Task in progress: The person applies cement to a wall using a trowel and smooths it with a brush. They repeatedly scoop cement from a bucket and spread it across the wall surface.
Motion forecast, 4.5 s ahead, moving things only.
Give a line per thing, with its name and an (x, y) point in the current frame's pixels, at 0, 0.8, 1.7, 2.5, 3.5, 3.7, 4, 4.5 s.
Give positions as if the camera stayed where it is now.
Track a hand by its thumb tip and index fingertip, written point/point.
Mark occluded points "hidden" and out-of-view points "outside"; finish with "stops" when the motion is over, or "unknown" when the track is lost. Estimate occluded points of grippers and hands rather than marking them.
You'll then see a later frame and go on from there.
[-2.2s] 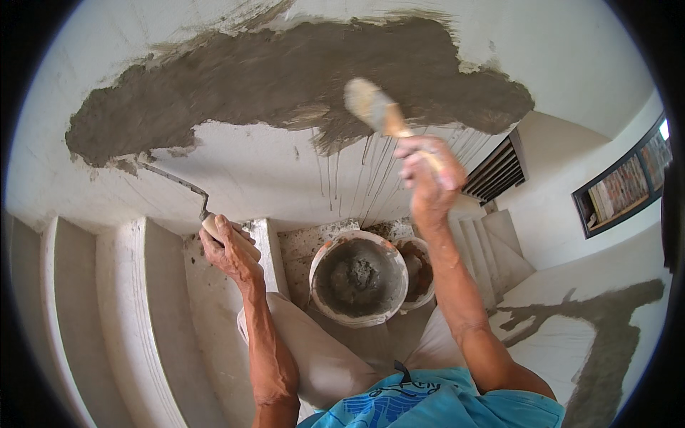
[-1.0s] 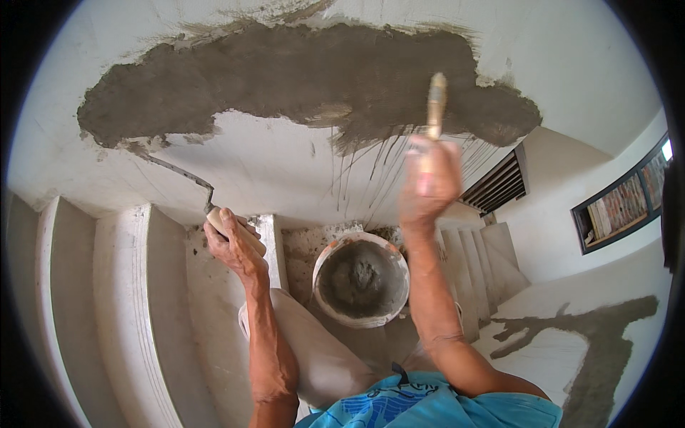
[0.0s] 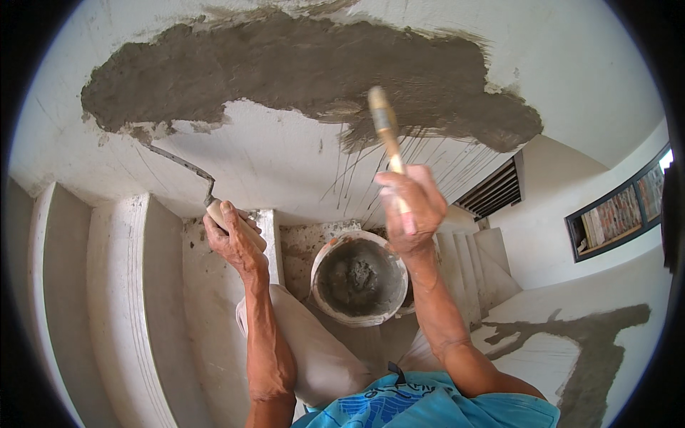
wooden-handled paintbrush: (390, 141) (344, 150) (420, 136) (450, 132) (489, 124) (424, 120) (462, 117) (389, 143)
right hand: (383, 186)/(380, 176) (342, 188)/(334, 181) (424, 168)/(421, 164) (429, 159)/(431, 151) (466, 143)/(471, 133) (414, 157)/(413, 148) (438, 141)/(440, 131) (399, 180)/(397, 168)

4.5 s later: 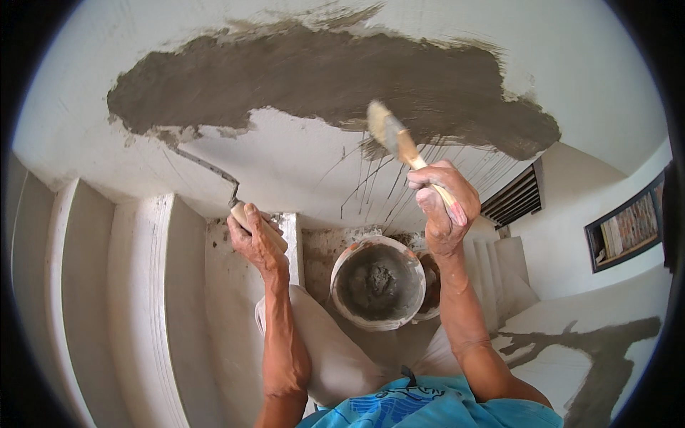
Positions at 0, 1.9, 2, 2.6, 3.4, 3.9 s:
wooden-handled paintbrush: (408, 151) (404, 96) (396, 100) (364, 109) (343, 90) (328, 97)
right hand: (417, 187)/(415, 175) (408, 124)/(402, 116) (406, 128)/(399, 120) (391, 118)/(382, 110) (357, 116)/(348, 110) (338, 121)/(333, 115)

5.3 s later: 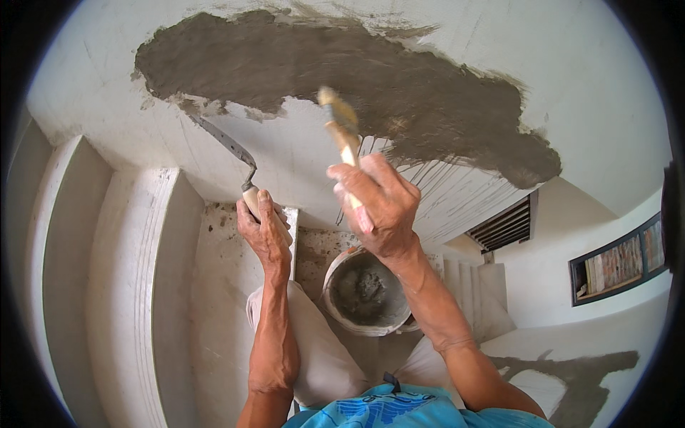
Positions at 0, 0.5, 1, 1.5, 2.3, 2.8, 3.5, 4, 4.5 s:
wooden-handled paintbrush: (347, 144) (480, 128) (402, 135) (364, 160) (340, 170) (478, 183) (493, 206) (375, 166) (470, 155)
right hand: (344, 184)/(340, 171) (469, 151)/(468, 139) (410, 161)/(405, 154) (366, 193)/(361, 184) (351, 200)/(347, 191) (461, 199)/(460, 193) (478, 214)/(477, 209) (376, 197)/(372, 192) (446, 174)/(449, 167)

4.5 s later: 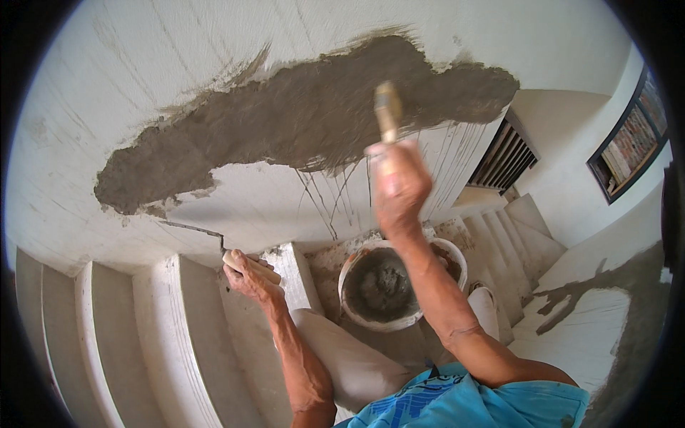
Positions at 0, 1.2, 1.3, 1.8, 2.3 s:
wooden-handled paintbrush: (389, 128) (392, 104) (451, 111) (450, 233) (447, 257)
right hand: (376, 160)/(372, 152) (397, 133)/(391, 128) (441, 139)/(435, 133) (461, 235)/(456, 234) (446, 253)/(444, 257)

